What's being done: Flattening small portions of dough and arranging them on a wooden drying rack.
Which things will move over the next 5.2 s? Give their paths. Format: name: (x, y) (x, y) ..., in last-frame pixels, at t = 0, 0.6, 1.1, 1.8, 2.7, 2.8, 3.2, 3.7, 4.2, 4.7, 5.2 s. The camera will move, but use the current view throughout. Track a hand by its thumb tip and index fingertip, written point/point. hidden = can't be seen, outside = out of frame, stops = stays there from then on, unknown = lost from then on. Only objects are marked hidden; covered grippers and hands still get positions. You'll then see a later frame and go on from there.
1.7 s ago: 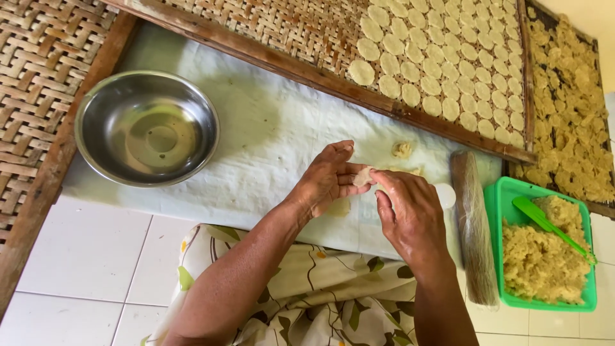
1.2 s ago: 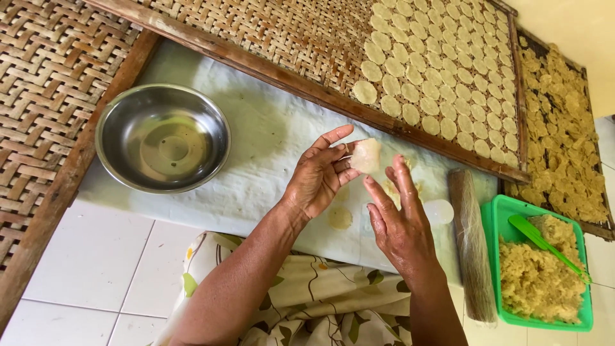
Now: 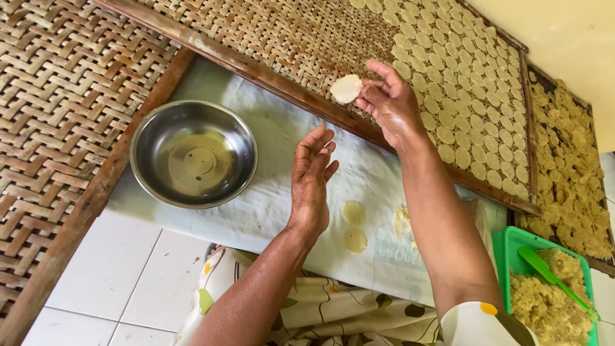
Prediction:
flat round dough disc: (346, 88) (360, 104) stops
flat round dough disc: (354, 212) (354, 212) (354, 212) (354, 212) (354, 212) (354, 212) (354, 212) (348, 206) (348, 204) (370, 197) (372, 190)
left hand: (324, 150)/(323, 130) (323, 149)/(323, 129) (325, 147)/(327, 129) (324, 146)/(326, 127) (324, 147)/(327, 127) (323, 146)/(326, 127) (319, 143)/(320, 122) (322, 145)/(324, 124) (322, 145)/(326, 127) (360, 165)/(368, 151) (357, 160)/(372, 161)
right hand: (365, 88)/(369, 64) (376, 104)/(380, 84) (377, 105)/(378, 82) (375, 103)/(381, 83) (382, 114)/(371, 86) (384, 114)/(372, 89) (350, 189)/(352, 175) (353, 218)/(358, 203) (356, 208)/(352, 195) (383, 195)/(380, 176) (392, 179)/(383, 168)

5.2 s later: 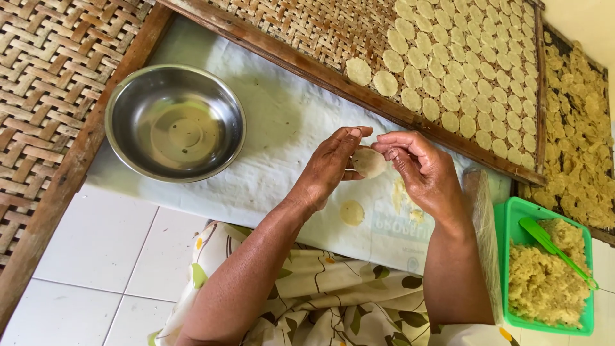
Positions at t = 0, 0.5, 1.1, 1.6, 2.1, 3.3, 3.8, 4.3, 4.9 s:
flat round dough disc: (368, 162) (365, 149) (381, 103) (359, 42) (371, 53) (370, 55) (368, 48) stops
left hand: (354, 131)/(371, 133) (348, 129)/(365, 126) (334, 121)/(330, 101) (334, 122)/(341, 107) (335, 122)/(343, 106) (331, 122)/(339, 107) (323, 112)/(329, 94) stops
right hand: (391, 152)/(381, 141) (382, 152)/(388, 130) (403, 99)/(403, 81) (374, 44)/(375, 28) (387, 56)/(388, 41) (398, 61)/(385, 47) (362, 198)/(364, 187) (344, 212)/(342, 192) (369, 198)/(364, 183)

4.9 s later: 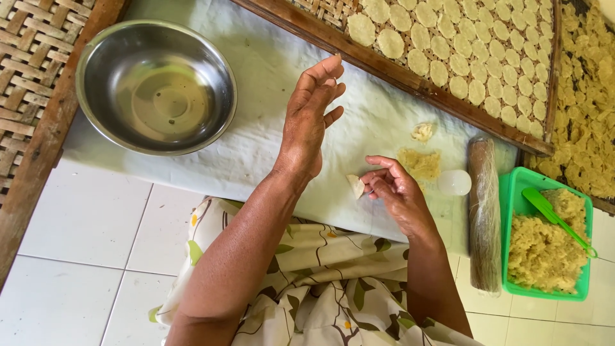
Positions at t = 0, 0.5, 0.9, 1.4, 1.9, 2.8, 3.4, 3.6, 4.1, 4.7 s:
flat round dough disc: (356, 185) (354, 188) (387, 159) outside outside stops
small dough scrap: (423, 132) (423, 132) (423, 132) (423, 132) (423, 132) (423, 132) (423, 132) (423, 132) (423, 132) (437, 158)
left hand: (330, 82)/(336, 63) (330, 82)/(338, 63) (328, 79)/(334, 62) (331, 83)/(339, 68) (333, 83)/(342, 65) (334, 82)/(342, 64) (333, 81)/(342, 65) (335, 79)/(343, 60) (337, 92)/(347, 73) (350, 96)/(358, 79)
right hand: (374, 177)/(368, 161) (360, 192)/(358, 164) (404, 163)/(399, 140) outside outside (415, 7)/outside (419, 11)/outside (439, 43)/outside (441, 126)/(441, 121) (440, 152)/(439, 142)

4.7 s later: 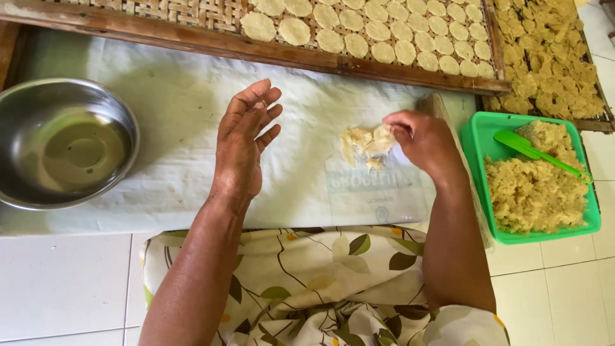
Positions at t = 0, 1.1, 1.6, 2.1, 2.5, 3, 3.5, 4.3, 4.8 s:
larger piece of dough: (363, 142) (341, 159) (345, 160) (346, 169) (337, 161) (342, 168) (346, 167) (353, 163) (353, 163)
small white plastic cup cutter: (415, 145) (415, 145) (415, 145) (412, 124) (409, 107) stops
plastic-wrapped wooden rolling pin: (464, 173) (464, 173) (464, 173) (464, 173) (464, 173) (447, 166) (448, 166) (325, 153) (326, 169)
left hand: (258, 106)/(266, 86) (293, 128)/(304, 115) (332, 179)/(332, 124) (337, 182)/(339, 155) (334, 177)/(325, 150) (321, 170)/(349, 137) (356, 188)/(352, 142) (310, 119)/(301, 89) (304, 148)/(294, 122)
right hand: (390, 128)/(385, 118) (357, 143)/(344, 129) (354, 140)/(342, 121) (397, 130)/(393, 101) (405, 120)/(414, 92) (448, 167)/(464, 138) (438, 202)/(473, 167) (336, 175)/(328, 135) (331, 163)/(334, 137)

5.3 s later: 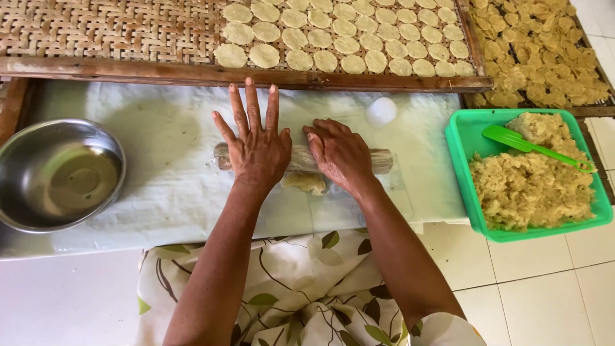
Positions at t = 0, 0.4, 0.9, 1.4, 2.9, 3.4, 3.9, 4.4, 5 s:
plastic-wrapped wooden rolling pin: (303, 159) (300, 191) (303, 202) (304, 161) (296, 154) (304, 178) (310, 194) (300, 146) (300, 174)
left hand: (285, 133)/(271, 88) (287, 183)/(269, 149) (291, 192)/(270, 159) (281, 140)/(268, 125) (285, 119)/(268, 77) (284, 163)/(266, 131) (292, 166)/(273, 126) (287, 113)/(278, 64) (283, 155)/(260, 123)
right hand: (312, 138)/(307, 130) (308, 191)/(317, 158) (309, 206)/(322, 169) (315, 145)/(316, 129) (322, 125)/(319, 99) (326, 160)/(323, 133) (328, 162)/(331, 130) (327, 103)/(328, 75) (328, 148)/(327, 120)

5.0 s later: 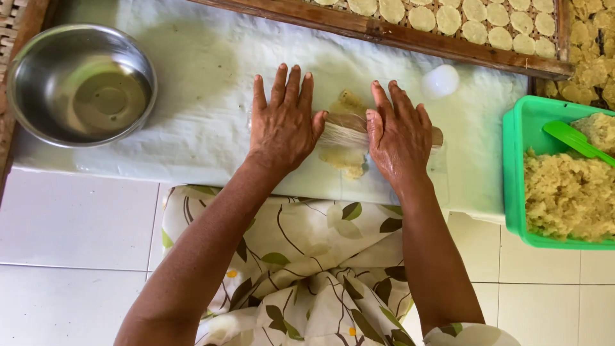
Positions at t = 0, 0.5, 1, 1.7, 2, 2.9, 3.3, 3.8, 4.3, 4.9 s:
plastic-wrapped wooden rolling pin: (346, 130) (343, 151) (340, 178) (346, 138) (349, 151) (350, 130) (345, 141) (341, 167) (342, 137) (340, 161)
left hand: (322, 113)/(305, 73) (308, 163)/(308, 115) (319, 188)/(312, 135) (332, 102)/(328, 54) (323, 127)/(310, 86) (333, 72)/(333, 23) (323, 107)/(314, 63) (314, 160)/(297, 116) (324, 96)/(321, 47) (315, 149)/(297, 108)
right hand: (372, 114)/(377, 84) (358, 174)/(370, 131) (354, 197)/(368, 159) (373, 118)/(372, 88) (373, 135)/(369, 107) (383, 92)/(386, 63) (372, 116)/(366, 90) (365, 169)/(374, 133) (371, 109)/(369, 77) (369, 156)/(368, 120)

